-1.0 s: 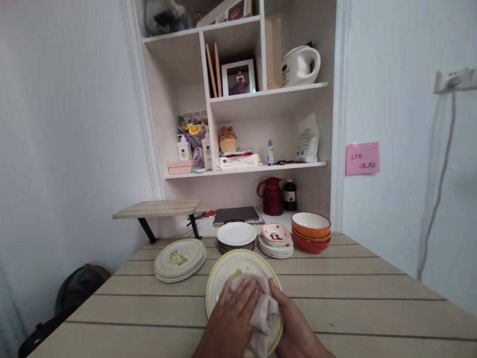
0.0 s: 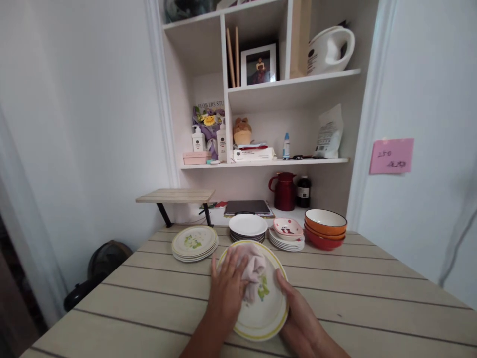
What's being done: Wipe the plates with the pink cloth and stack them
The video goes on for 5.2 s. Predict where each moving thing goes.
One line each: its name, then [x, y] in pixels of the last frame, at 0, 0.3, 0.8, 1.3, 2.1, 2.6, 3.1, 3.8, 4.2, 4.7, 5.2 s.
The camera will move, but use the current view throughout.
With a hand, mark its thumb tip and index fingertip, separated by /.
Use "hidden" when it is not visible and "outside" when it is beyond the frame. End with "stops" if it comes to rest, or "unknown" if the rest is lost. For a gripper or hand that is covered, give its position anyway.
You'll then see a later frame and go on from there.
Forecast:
yellow-rimmed plate with green floral print: [253, 289] [261, 281] [261, 282] [253, 298] [249, 299] [274, 267] [257, 291] [268, 276] [255, 296] [269, 274] [259, 288]
pink cloth: [250, 268] [242, 264] [259, 282] [237, 261] [259, 279] [274, 295] [252, 273] [264, 285] [252, 274] [267, 288] [250, 271]
left hand: [242, 279]/[250, 258] [231, 274]/[239, 257] [253, 295]/[265, 287] [228, 270]/[232, 250] [256, 297]/[262, 268] [267, 314]/[280, 290] [248, 283]/[251, 260] [259, 299]/[268, 274] [253, 290]/[256, 262] [267, 307]/[274, 280] [250, 282]/[250, 257]
right hand: [273, 271]/[254, 268] [282, 264]/[261, 264] [286, 263]/[262, 263] [271, 271]/[251, 274] [275, 268]/[254, 268] [302, 253]/[272, 253] [280, 265]/[257, 267] [291, 257]/[268, 258] [277, 268]/[255, 271] [293, 256]/[269, 258] [282, 263]/[260, 264]

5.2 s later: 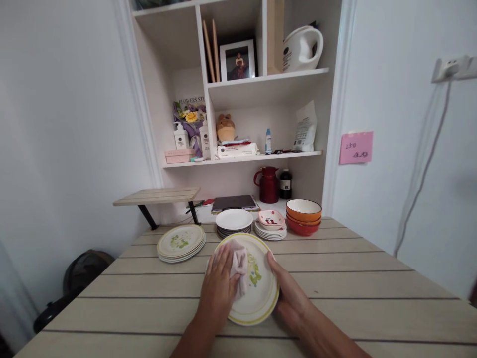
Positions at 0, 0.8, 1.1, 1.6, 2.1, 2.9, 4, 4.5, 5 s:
yellow-rimmed plate with green floral print: [244, 278] [253, 266] [245, 282] [242, 287] [257, 259] [248, 274] [242, 285] [237, 287] [250, 273]
pink cloth: [236, 264] [250, 275] [231, 262] [252, 286] [242, 268] [243, 272] [224, 259] [254, 285] [241, 264]
left hand: [236, 274]/[236, 251] [250, 290]/[253, 263] [229, 269]/[228, 248] [254, 302]/[257, 268] [242, 281]/[243, 255] [244, 282]/[244, 255] [222, 263]/[220, 247] [250, 292]/[259, 268] [238, 276]/[239, 255]
right hand: [265, 252]/[245, 256] [275, 245]/[253, 249] [264, 254]/[244, 259] [261, 255]/[242, 262] [280, 243]/[259, 246] [268, 251]/[249, 253] [262, 255]/[242, 261] [261, 257]/[242, 260] [271, 250]/[251, 252]

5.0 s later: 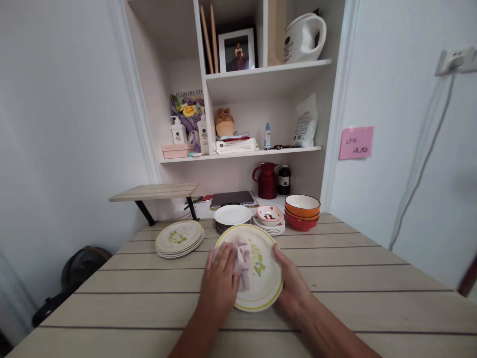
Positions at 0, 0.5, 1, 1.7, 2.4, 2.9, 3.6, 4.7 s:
yellow-rimmed plate with green floral print: [248, 267] [240, 283] [248, 266] [249, 268] [244, 277] [252, 261] [259, 274] [255, 274]
pink cloth: [239, 259] [236, 256] [254, 270] [239, 258] [236, 261] [242, 248] [251, 265] [241, 245]
left hand: [236, 271]/[237, 250] [232, 266]/[234, 245] [247, 284]/[254, 262] [233, 271]/[237, 250] [223, 261]/[215, 236] [215, 243]/[239, 239] [235, 255]/[254, 253] [234, 256]/[244, 249]
right hand: [270, 245]/[249, 247] [258, 253]/[239, 257] [270, 245]/[249, 248] [270, 244]/[248, 247] [262, 250]/[242, 255] [274, 241]/[256, 243] [275, 243]/[285, 223] [246, 248]/[234, 242]

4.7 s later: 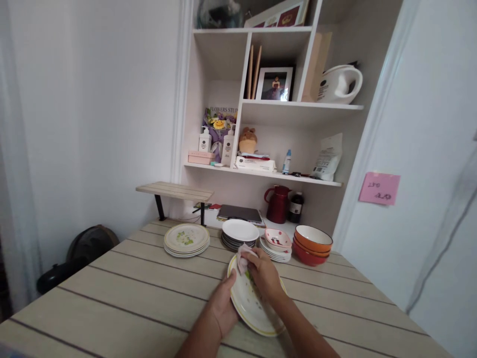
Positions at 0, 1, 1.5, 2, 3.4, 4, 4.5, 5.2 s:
yellow-rimmed plate with green floral print: [257, 294] [256, 290] [258, 291] [257, 293] [266, 304] [253, 285] [254, 286] [258, 291]
pink cloth: [246, 261] [261, 277] [246, 270] [242, 291] [258, 255] [263, 270] [237, 287] [239, 287]
right hand: [251, 265]/[240, 256] [272, 287]/[260, 277] [258, 281]/[244, 265] [252, 300]/[236, 280] [265, 266]/[258, 252] [278, 281]/[266, 264] [252, 296]/[235, 281] [253, 289]/[239, 277]

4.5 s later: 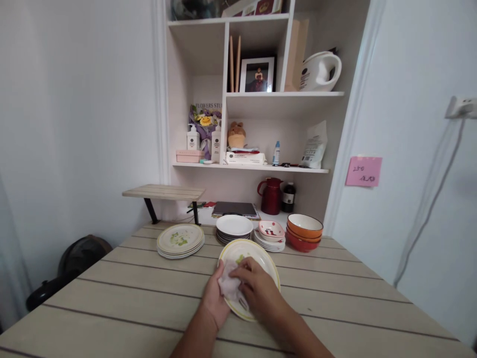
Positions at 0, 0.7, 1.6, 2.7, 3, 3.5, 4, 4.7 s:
yellow-rimmed plate with green floral print: [249, 279] [252, 283] [255, 287] stops
pink cloth: [232, 282] [234, 282] [235, 278] [254, 275] [241, 296] [249, 270] [237, 283] [238, 282]
left hand: [227, 261]/[242, 261] [229, 258]/[248, 262] [233, 261]/[246, 264] [233, 260]/[252, 264] stops
right hand: [248, 290]/[230, 277] [247, 282]/[233, 272] [245, 278]/[231, 264] [263, 279]/[255, 266] [251, 301]/[241, 282] [257, 276]/[252, 264] [243, 287]/[236, 267] [245, 289]/[240, 270]

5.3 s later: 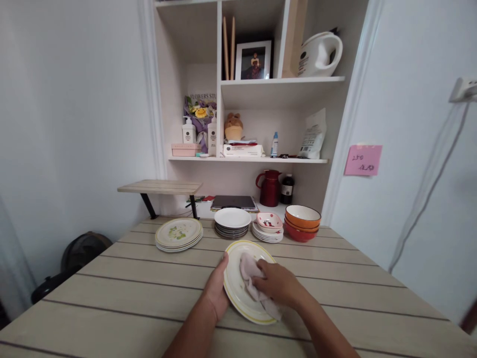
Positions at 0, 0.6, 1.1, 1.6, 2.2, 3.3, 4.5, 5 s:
pink cloth: [255, 282] [256, 262] [238, 280] [252, 286] [256, 285] [239, 285] [260, 278] [242, 273]
right hand: [257, 281]/[257, 274] [264, 267]/[261, 259] [247, 283]/[234, 264] [257, 283]/[251, 273] [259, 281]/[254, 273] [243, 283]/[234, 267] [260, 274]/[259, 266] [245, 273]/[238, 255]

